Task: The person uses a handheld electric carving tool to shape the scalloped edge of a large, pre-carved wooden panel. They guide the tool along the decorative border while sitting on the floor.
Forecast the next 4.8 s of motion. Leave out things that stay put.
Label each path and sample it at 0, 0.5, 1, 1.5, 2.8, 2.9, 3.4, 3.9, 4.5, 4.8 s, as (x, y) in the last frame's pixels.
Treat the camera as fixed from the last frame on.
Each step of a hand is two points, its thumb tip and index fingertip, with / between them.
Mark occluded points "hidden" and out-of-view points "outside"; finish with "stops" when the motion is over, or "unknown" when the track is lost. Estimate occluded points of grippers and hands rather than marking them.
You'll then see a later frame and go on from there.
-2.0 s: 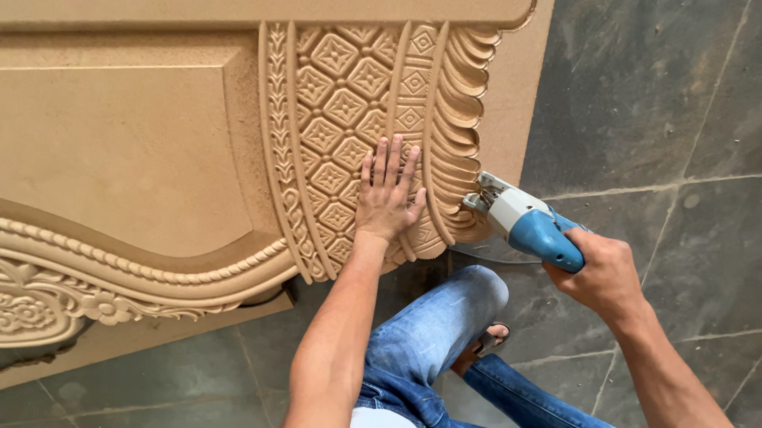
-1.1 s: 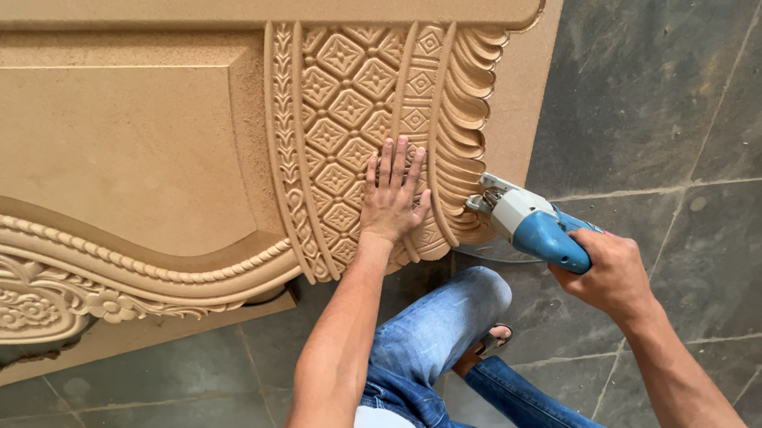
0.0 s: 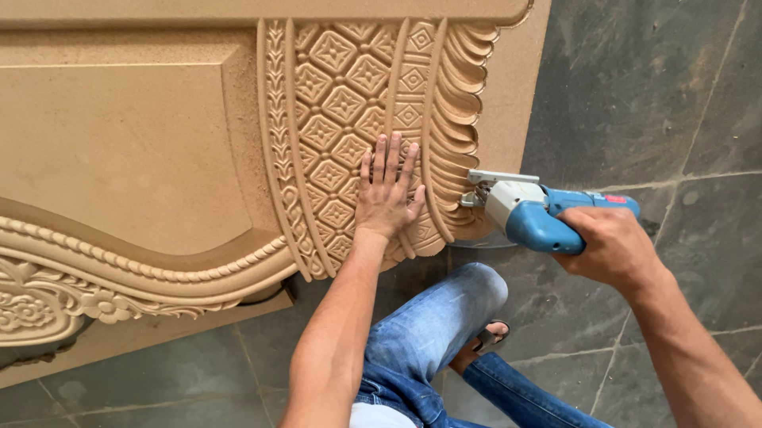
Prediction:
blue and grey electric jigsaw: (538, 214) (541, 216) (528, 223) (527, 221) (527, 221) (527, 220) (530, 220) (526, 222) (520, 218) (518, 215)
right hand: (555, 245)/(558, 229) (558, 248)/(566, 237) (545, 255)/(553, 246) (543, 255)/(551, 244) (545, 254)/(554, 243) (540, 253)/(552, 244) (546, 251)/(552, 239) (535, 253)/(537, 238) (532, 247)/(542, 242) (530, 242)/(534, 233)

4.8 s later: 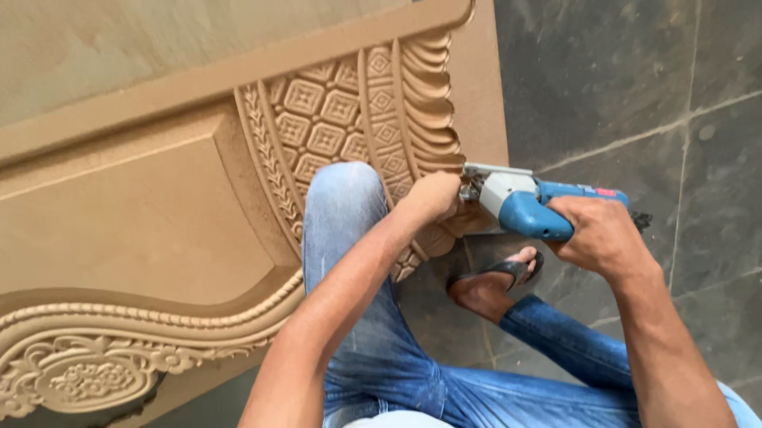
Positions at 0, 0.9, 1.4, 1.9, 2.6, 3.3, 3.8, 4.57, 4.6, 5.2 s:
blue and grey electric jigsaw: (532, 206) (532, 205) (529, 203) (519, 205) (517, 209) (513, 212) (513, 211) (508, 212) stops
left hand: (454, 198)/(452, 197) (450, 198)/(447, 202) (449, 199)/(448, 202) (448, 196)/(448, 202) (454, 194)/(447, 198) (454, 187)/(449, 193) (455, 186)/(450, 190) (456, 182)/(448, 188) stops
right hand: (549, 228)/(551, 219) (543, 237)/(546, 228) (536, 235)/(547, 225) (527, 242)/(542, 231) (530, 245)/(541, 243) (518, 252)/(530, 246) (514, 247)/(524, 238) (508, 247)/(517, 241) stops

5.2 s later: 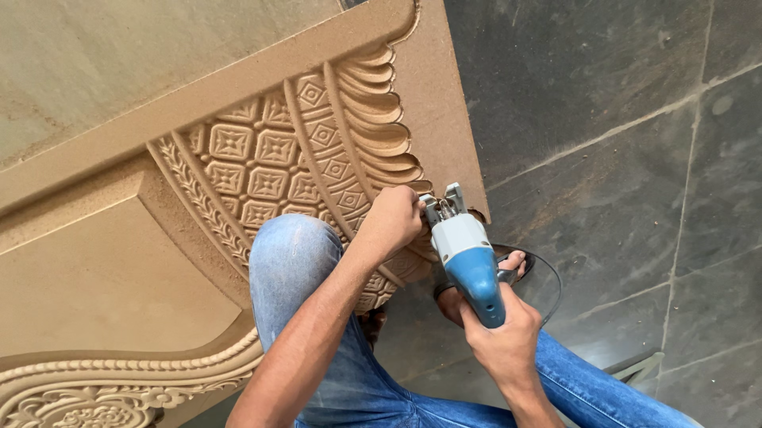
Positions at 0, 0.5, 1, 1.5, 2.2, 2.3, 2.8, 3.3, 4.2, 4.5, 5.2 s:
blue and grey electric jigsaw: (468, 256) (461, 258) (463, 259) (462, 255) (464, 247) (464, 247) (464, 247) (464, 248) (465, 247) (466, 245) (469, 238)
left hand: (421, 204)/(415, 212) (421, 205)/(414, 212) (421, 204)/(414, 211) (420, 207)/(411, 213) (415, 215)/(410, 211) (415, 215)/(410, 212) (415, 215)/(411, 210) (409, 211)/(409, 203) (403, 215)/(404, 209) stops
right hand: (463, 299)/(476, 290) (453, 299)/(466, 289) (452, 301)/(465, 294) (460, 304)/(475, 292) (471, 290)/(484, 283) (472, 290)/(485, 283) (474, 293)/(486, 287) (473, 292)/(487, 284) (483, 292)/(491, 278) (486, 289)/(493, 277) (498, 277)/(500, 264)

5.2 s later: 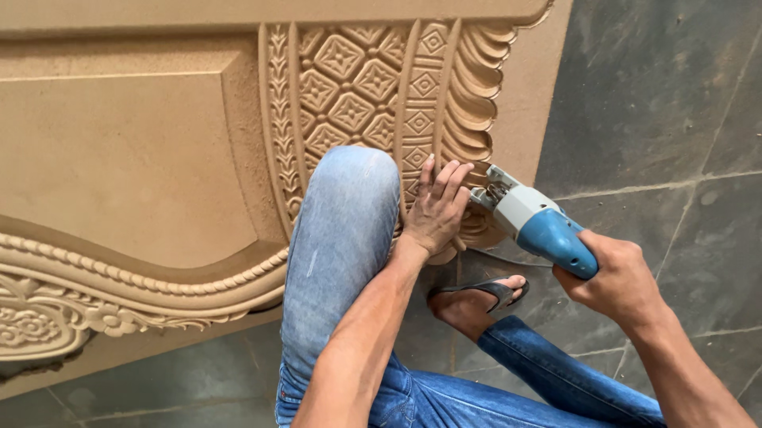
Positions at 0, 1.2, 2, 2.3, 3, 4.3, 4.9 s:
right hand: (559, 263)/(564, 251) (562, 257)/(569, 246) (565, 257)/(578, 246) (565, 255)/(576, 244) (565, 252)/(575, 238) (560, 253)/(570, 237) (565, 255)/(573, 243)

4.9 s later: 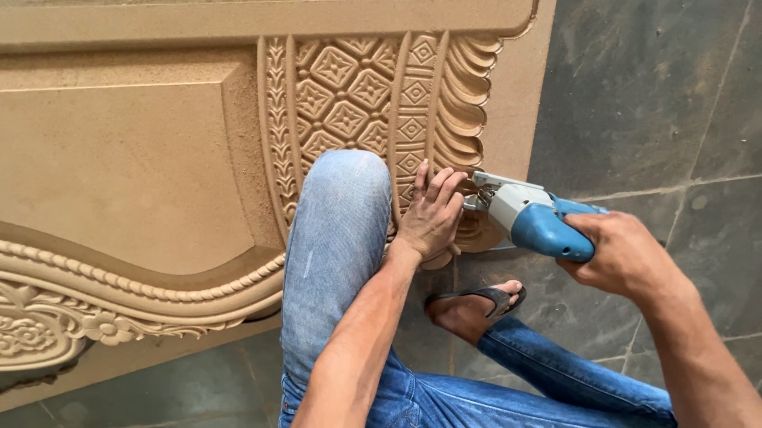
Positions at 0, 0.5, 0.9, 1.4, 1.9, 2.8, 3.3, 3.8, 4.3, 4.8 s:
blue and grey electric jigsaw: (535, 219) (532, 223) (531, 221) (527, 222) (529, 217) (528, 224) (530, 213) (529, 213) (519, 218) (509, 225)
left hand: (460, 207)/(458, 198) (458, 206)/(455, 197) (455, 206)/(454, 195) (456, 202)/(457, 189) (348, 75)/(360, 25) (318, 94)/(324, 32) (420, 182)/(459, 144) (430, 190)/(458, 150) (428, 185)/(460, 150) (429, 185)/(436, 174)
right hand: (559, 257)/(566, 245) (553, 261)/(564, 249) (552, 262)/(557, 246) (543, 261)/(553, 248) (539, 258)/(546, 239) (528, 262)/(523, 240) (522, 253)/(533, 236) (519, 248)/(527, 233) (508, 252)/(520, 242) (509, 265)/(515, 255)

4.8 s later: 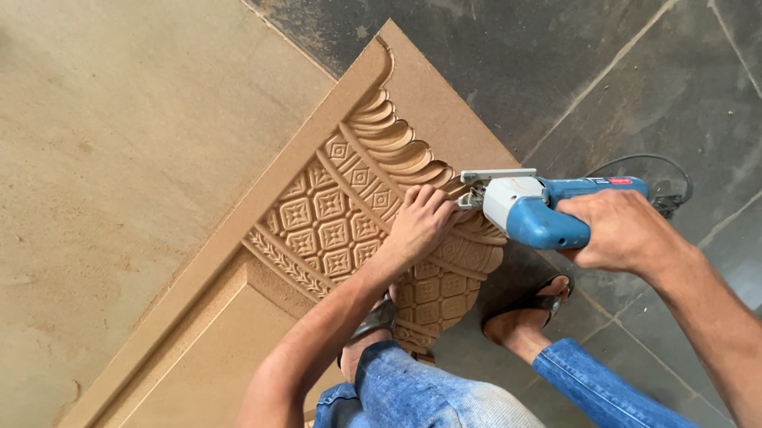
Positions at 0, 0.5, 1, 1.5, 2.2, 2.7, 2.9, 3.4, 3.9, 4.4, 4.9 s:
blue and grey electric jigsaw: (542, 207) (535, 212) (531, 221) (534, 220) (524, 219) (524, 218) (524, 218) (525, 218) (525, 213) stops
left hand: (454, 216)/(452, 202) (456, 211)/(451, 205) (454, 208)/(448, 204) (448, 206)/(452, 189) (446, 205)/(458, 180) (446, 203)/(458, 176) (445, 202)/(457, 173) (446, 201)/(458, 171) (446, 202)/(457, 175) stops
right hand: (568, 244)/(568, 229) (559, 254)/(566, 241) (549, 260)/(562, 252) (552, 266)/(560, 249) (529, 259)/(544, 255) (524, 256)/(541, 259) (524, 256)/(544, 259) (526, 257)/(546, 258) (534, 254)/(553, 243) (532, 252)/(549, 246) (540, 252)/(550, 239)

